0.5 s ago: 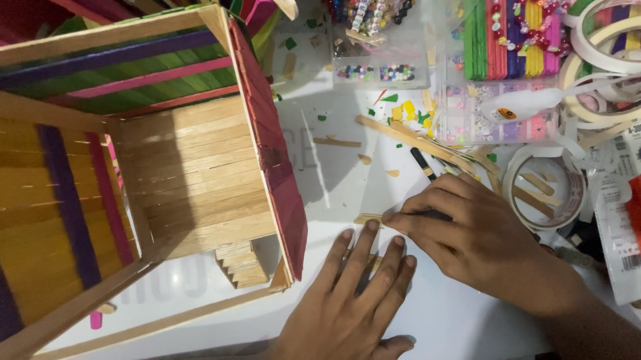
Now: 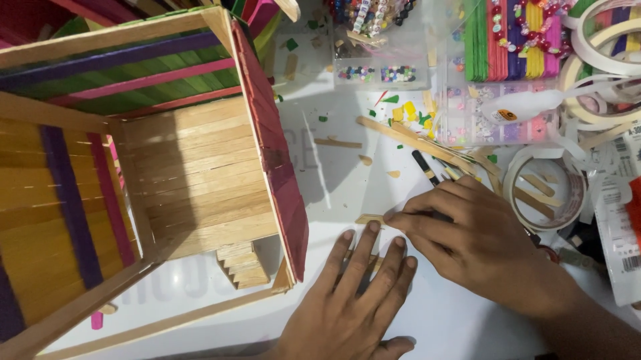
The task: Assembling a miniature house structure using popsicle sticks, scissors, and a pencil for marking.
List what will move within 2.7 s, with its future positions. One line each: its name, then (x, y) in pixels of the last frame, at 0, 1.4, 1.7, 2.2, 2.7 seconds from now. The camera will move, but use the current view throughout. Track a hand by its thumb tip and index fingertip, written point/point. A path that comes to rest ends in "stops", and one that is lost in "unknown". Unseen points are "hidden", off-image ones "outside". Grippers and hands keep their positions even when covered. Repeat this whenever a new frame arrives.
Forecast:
cut wooden popsicle stick with angled end: (381, 219) (395, 220) stops
left hand: (417, 344)/(413, 259) (405, 323)/(380, 242) (407, 319)/(381, 240) (404, 318)/(380, 237) (386, 290)/(379, 232)
right hand: (406, 224)/(387, 219) (451, 212)/(434, 202) (425, 240)/(410, 217) (421, 229)/(414, 225) (429, 227)/(415, 224)

